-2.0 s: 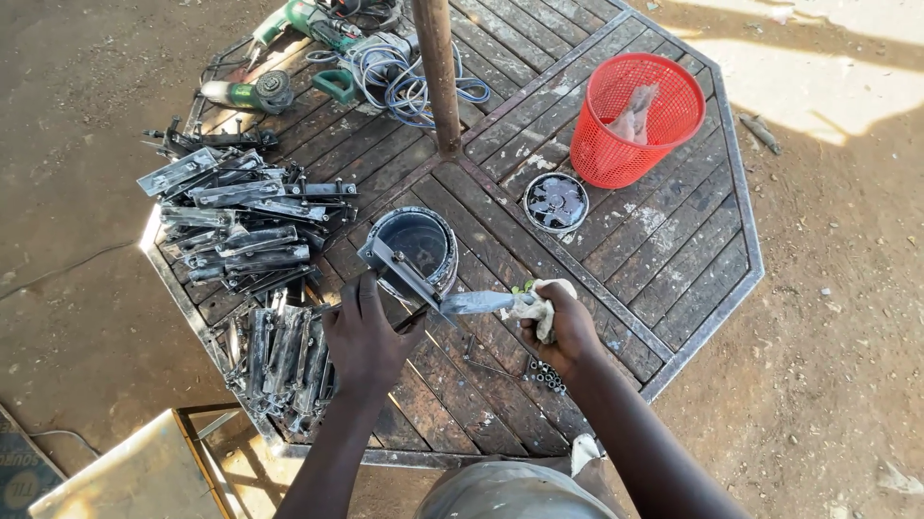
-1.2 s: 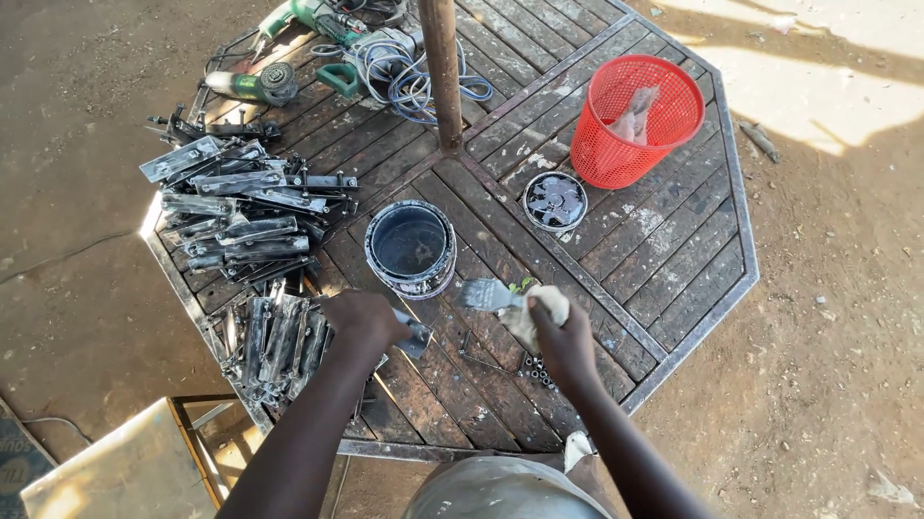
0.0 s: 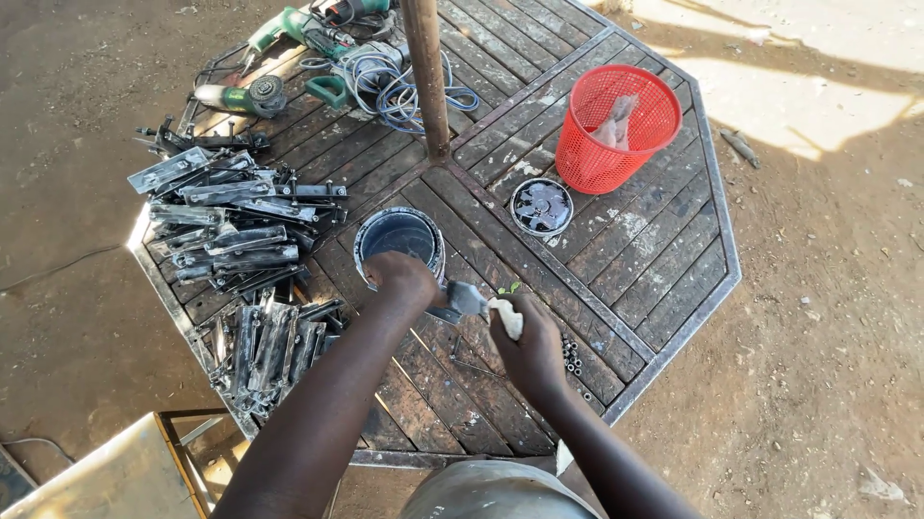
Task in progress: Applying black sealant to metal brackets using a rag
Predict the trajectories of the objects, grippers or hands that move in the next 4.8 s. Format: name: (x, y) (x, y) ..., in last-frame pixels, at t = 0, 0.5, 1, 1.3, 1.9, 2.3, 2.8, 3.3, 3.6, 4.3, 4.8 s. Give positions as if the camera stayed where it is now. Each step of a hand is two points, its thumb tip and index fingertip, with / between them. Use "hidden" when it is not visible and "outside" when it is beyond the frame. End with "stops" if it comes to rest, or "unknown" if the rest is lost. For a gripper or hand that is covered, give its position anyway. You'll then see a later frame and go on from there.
paintbrush: (474, 301) (495, 289) (529, 276) (515, 292) (428, 229) stops
white rag: (507, 316) (536, 303) (571, 298) (544, 336) (461, 272) (462, 259) stops
metal angle bracket: (446, 308) (447, 294) (422, 297) (411, 329) (410, 359) (407, 350) (410, 352) (426, 344) (438, 341) (445, 335) (446, 330)
metal strip with two bolts: (474, 365) (474, 365) (474, 365) (474, 365) (474, 365) (474, 365) (474, 365) (483, 324) (490, 325) (481, 339) (479, 335)
left hand: (441, 297)/(399, 291) (454, 287)/(401, 286) (430, 283)/(393, 304) (406, 317)/(392, 341) (414, 352)/(411, 393) (411, 343)/(408, 379) (413, 344)/(412, 386) (409, 338)/(436, 380) (417, 333)/(446, 377) (431, 321)/(456, 369) (431, 317)/(460, 369)
right hand: (496, 315)/(496, 302) (520, 306)/(523, 292) (561, 293)/(561, 290) (537, 322)/(541, 311) (458, 264)/(460, 254) (474, 238)/(474, 238) (484, 383)/(493, 369) (499, 346)/(496, 342) (500, 348)/(496, 346) (494, 359)/(489, 357) (493, 355)/(489, 353)

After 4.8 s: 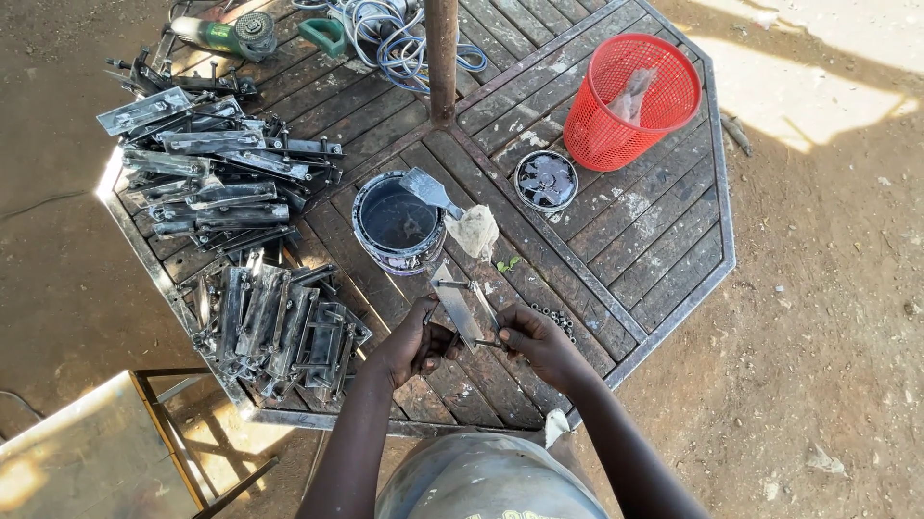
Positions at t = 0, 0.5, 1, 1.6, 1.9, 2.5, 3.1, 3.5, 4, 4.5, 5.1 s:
metal angle bracket: (453, 304) (460, 305) (457, 307) (469, 316) (477, 319) (465, 296) (467, 294) (469, 295) (470, 296) (535, 322) (594, 260)
metal strip with two bolts: (485, 310) (470, 307) (466, 312) (478, 310) (489, 306) (507, 300) (490, 303) (493, 299) (475, 298) (536, 320) (596, 258)
left hand: (439, 290)/(465, 344) (443, 288)/(467, 340) (439, 293)/(465, 345) (447, 299)/(475, 350) (455, 305)/(481, 356) (442, 286)/(474, 332) (445, 284)/(478, 331) (451, 285)/(481, 335) (450, 291)/(483, 337) (523, 305)/(543, 356) (512, 290)/(516, 315)
right hand: (499, 331)/(495, 329) (494, 329)/(498, 317) (483, 342)/(489, 329) (502, 338)/(509, 330) (516, 328)/(518, 319) (520, 330)/(518, 326) (504, 338)/(505, 333) (504, 338)/(506, 331) (492, 348)/(518, 307) (545, 358)/(548, 305) (615, 275)/(621, 257)

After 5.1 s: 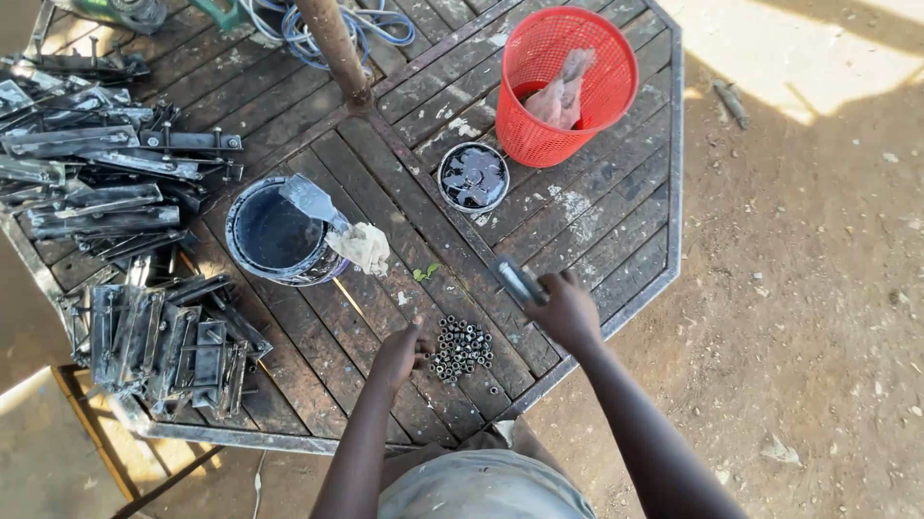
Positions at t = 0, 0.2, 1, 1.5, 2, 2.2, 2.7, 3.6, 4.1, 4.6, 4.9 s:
metal angle bracket: (517, 283) (555, 240) (577, 250) stops
metal strip with two bolts: (518, 281) (557, 237) (582, 244) stops
metal angle bracket: hidden hidden hidden hidden hidden hidden hidden hidden (222, 377) (311, 354) (333, 339)
metal strip with two bolts: hidden hidden hidden hidden hidden hidden hidden hidden (230, 377) (325, 344) (326, 331)
red plastic basket: (566, 87) (566, 87) (566, 87) (566, 87) (574, 51) (555, 8) (534, 23) stops
round paint can lid: (474, 177) (474, 177) (474, 177) (475, 146) (422, 113) stops
left hand: (417, 316)/(427, 339) (411, 340)/(413, 359) (399, 356)/(407, 379) (360, 380)/(367, 393) (391, 351)/(382, 371) (388, 343)/(392, 360) (368, 370)/(376, 394) (247, 365)/(231, 363) (217, 377)/(233, 370) (304, 336)/(311, 344) (324, 311)/(327, 324)
right hand: (525, 309)/(540, 285) (560, 268)/(576, 246) (507, 256)/(520, 230) (544, 141)/(527, 141) (559, 85)/(558, 87) (562, 31)/(554, 41) (479, 148)/(478, 149) (389, 345)/(396, 346) (249, 377)/(268, 354) (336, 352)/(336, 354) (343, 341)/(342, 343)

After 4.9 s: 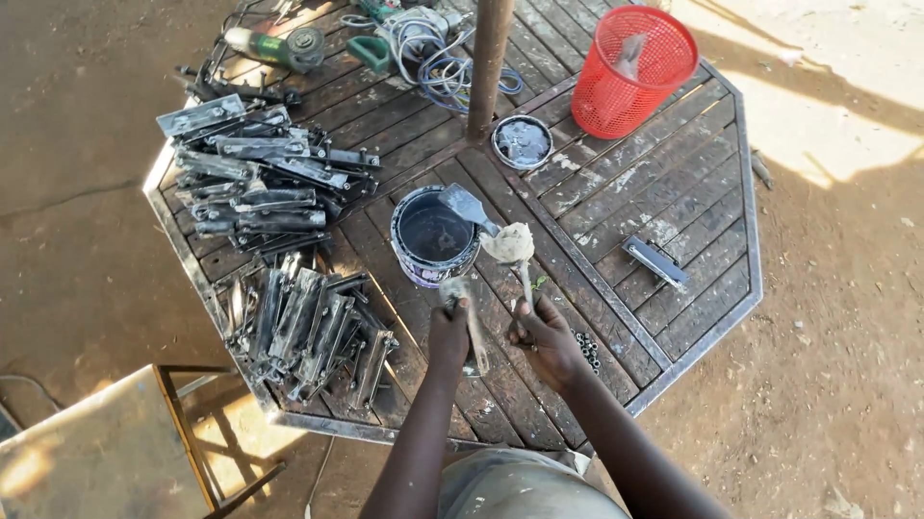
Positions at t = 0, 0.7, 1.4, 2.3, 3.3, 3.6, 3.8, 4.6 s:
metal angle bracket: (465, 326) (481, 315) (546, 262) (503, 132) (492, 283) (497, 302) (498, 304) (510, 288)
metal strip with two bolts: (525, 288) (484, 312) (542, 272) (481, 325) stops
left hand: (462, 298)/(455, 314) (469, 300)/(478, 304) (537, 255)/(536, 261) (499, 136)/(499, 131) (486, 260)/(476, 258) (494, 269)/(491, 269) (494, 275)/(500, 282) (502, 310)/(502, 328)
right hand: (523, 305)/(520, 308) (476, 312)/(488, 305) (546, 278)/(554, 279) (593, 131)/(588, 131) (522, 258)/(528, 244) (518, 272)/(521, 261) (523, 269)/(522, 267) (541, 258)/(539, 252)

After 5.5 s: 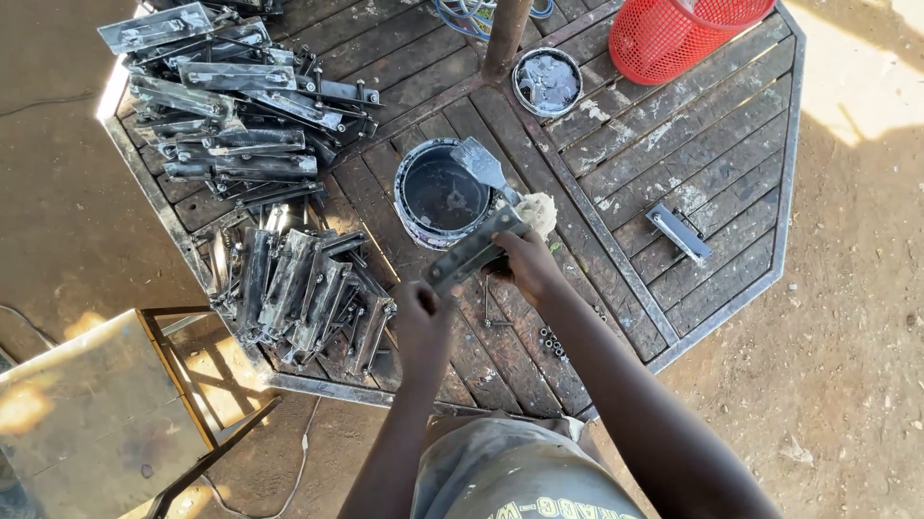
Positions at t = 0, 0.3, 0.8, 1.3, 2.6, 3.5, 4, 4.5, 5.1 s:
paintbrush: (485, 167) (485, 167) (485, 167) (484, 168) (444, 192) (456, 172) (463, 198) (481, 178) (511, 157)
white rag: (534, 215) (534, 215) (534, 215) (532, 205) (451, 163) (498, 138) (520, 139) (545, 127) (587, 109)
metal angle bracket: (475, 249) (472, 261) (423, 251) (423, 257) (377, 227) (384, 220) (436, 203) stops
left hand: (454, 286)/(440, 298) (444, 285)/(454, 303) (409, 277)/(412, 285) (408, 285)/(412, 286) (368, 262)/(377, 266) (372, 255)/(382, 265) (404, 233)/(421, 232) (402, 229)/(420, 235) (398, 232)/(412, 230)
right hand: (490, 233)/(491, 237) (492, 242)/(487, 245) (521, 186)/(543, 179) (518, 208)/(527, 205) (450, 180)/(455, 157) (487, 152)/(493, 152) (503, 157)/(500, 158) (524, 138)/(522, 142) (559, 123)/(560, 126)

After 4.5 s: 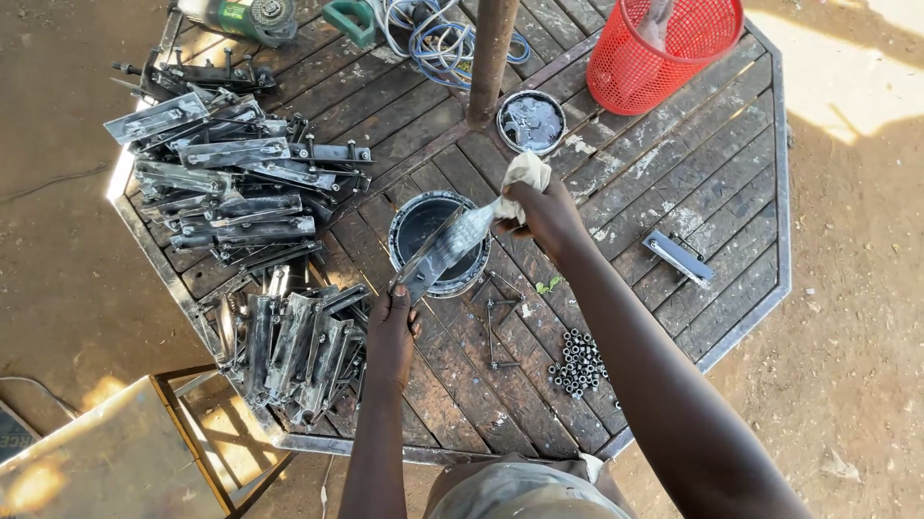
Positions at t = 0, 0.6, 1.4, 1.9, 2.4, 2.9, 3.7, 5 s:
paintbrush: (471, 228) (499, 204) (477, 232) (508, 188) (470, 242) (452, 245) (440, 226) (514, 176)
white rag: (524, 182) (564, 160) (537, 185) (577, 187) (524, 249) (538, 239) (522, 214) (580, 174)
metal angle bracket: (432, 255) (428, 254) (433, 255) (425, 256) (433, 252) (435, 251) (430, 240) (424, 233)
left hand: (397, 286)/(415, 290) (394, 288)/(408, 283) (398, 286)/(409, 275) (401, 288)/(417, 293) (427, 284)/(425, 294) (424, 277)/(422, 283) (389, 259)/(417, 264) (392, 274)/(410, 276)
right hand: (507, 190)/(506, 192) (540, 172)/(543, 172) (516, 195)/(515, 195) (552, 190)/(551, 184) (529, 249)/(489, 231) (505, 246)/(491, 222) (486, 226)/(485, 209) (553, 176)/(559, 165)

